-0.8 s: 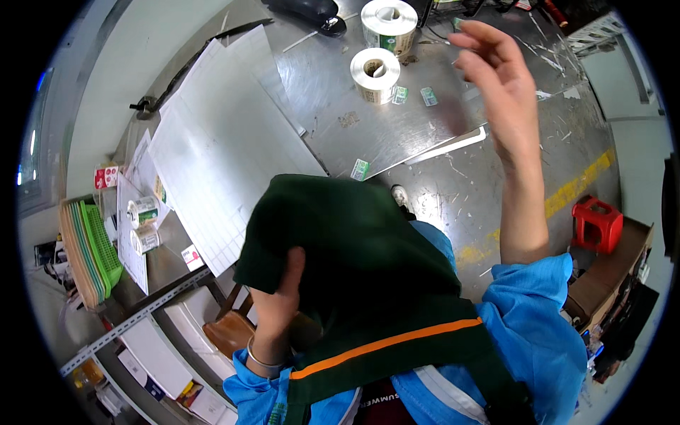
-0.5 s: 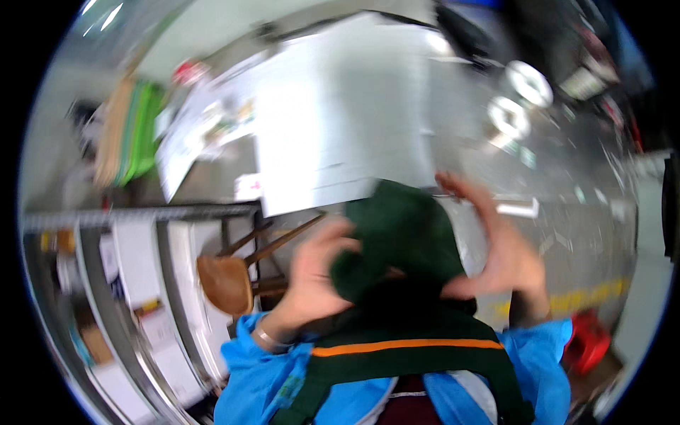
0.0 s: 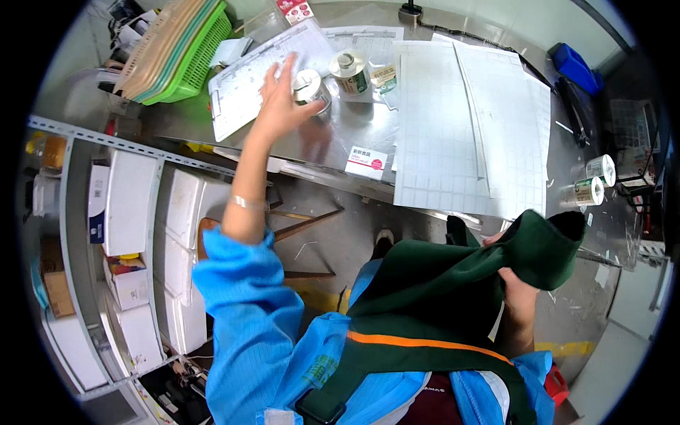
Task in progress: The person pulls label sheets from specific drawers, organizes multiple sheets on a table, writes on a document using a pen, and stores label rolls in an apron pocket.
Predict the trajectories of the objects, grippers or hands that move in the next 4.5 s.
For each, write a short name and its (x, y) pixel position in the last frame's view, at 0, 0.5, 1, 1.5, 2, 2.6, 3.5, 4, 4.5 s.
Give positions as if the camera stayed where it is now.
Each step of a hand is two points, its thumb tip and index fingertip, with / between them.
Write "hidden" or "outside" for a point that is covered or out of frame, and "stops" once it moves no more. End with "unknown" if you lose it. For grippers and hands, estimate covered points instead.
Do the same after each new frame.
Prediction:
white label roll with green print: (310, 91) (342, 282) (385, 276) (391, 274) hidden hidden hidden hidden hidden
green and white label roll with QR code: (350, 72) (350, 72) (360, 60) (366, 151) (441, 292) hidden hidden hidden hidden
small green and beige label roll: (588, 192) (588, 192) (588, 192) (588, 192) (588, 192) (588, 192) (585, 223) (535, 238) (434, 258)
large green and beige label roll: (600, 170) (600, 170) (600, 170) (600, 170) (600, 170) (600, 170) (595, 209) (550, 325) (395, 297)
left hand: (314, 100)/(293, 61) (322, 313)/(373, 257) (368, 79)/(359, 40) (348, 188)/(363, 108) (406, 306)/(459, 286) (537, 283)/(544, 286) (590, 219)/(584, 214) (500, 350)/(537, 268) (403, 243)/(441, 214)
right hand: (499, 269)/(502, 234) (506, 193)/(518, 180) (508, 250)/(522, 234) (527, 242)/(531, 221) (548, 253)/(557, 237) (582, 192)/(597, 159) (595, 219)/(603, 203) (547, 355)/(551, 338) (506, 204)/(546, 133)

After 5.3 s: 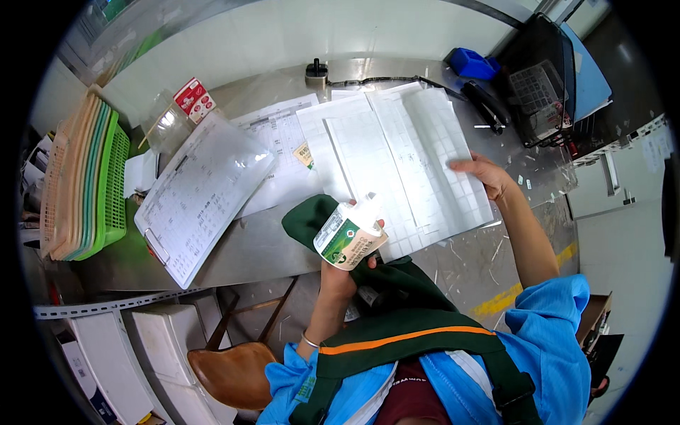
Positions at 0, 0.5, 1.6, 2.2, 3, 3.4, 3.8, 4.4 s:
small green and beige label roll: hidden hidden (341, 229) (330, 231) (349, 251) (380, 266) (422, 269) (562, 275)
large green and beige label roll: (348, 236) (333, 232) (308, 231) (298, 234) (312, 264) (346, 274) (391, 271) (551, 264)
stack of white label sheets: (398, 170) (404, 171) (387, 168) (379, 167) (437, 190) (470, 185) (491, 181) (592, 258)
left hand: (340, 226)/(359, 210) (322, 227)/(341, 210) (299, 229)/(322, 206) (288, 230)/(315, 206) (301, 257)/(327, 224) (334, 269)/(357, 236) (377, 260)/(398, 239) (552, 260)/(553, 256)
right hand: (451, 168)/(448, 157) (468, 131)/(443, 148) (427, 141)/(431, 146) (425, 151)/(430, 140) (482, 224)/(477, 212) (477, 254)/(477, 243) (489, 256)/(487, 235) (578, 302)/(576, 296)

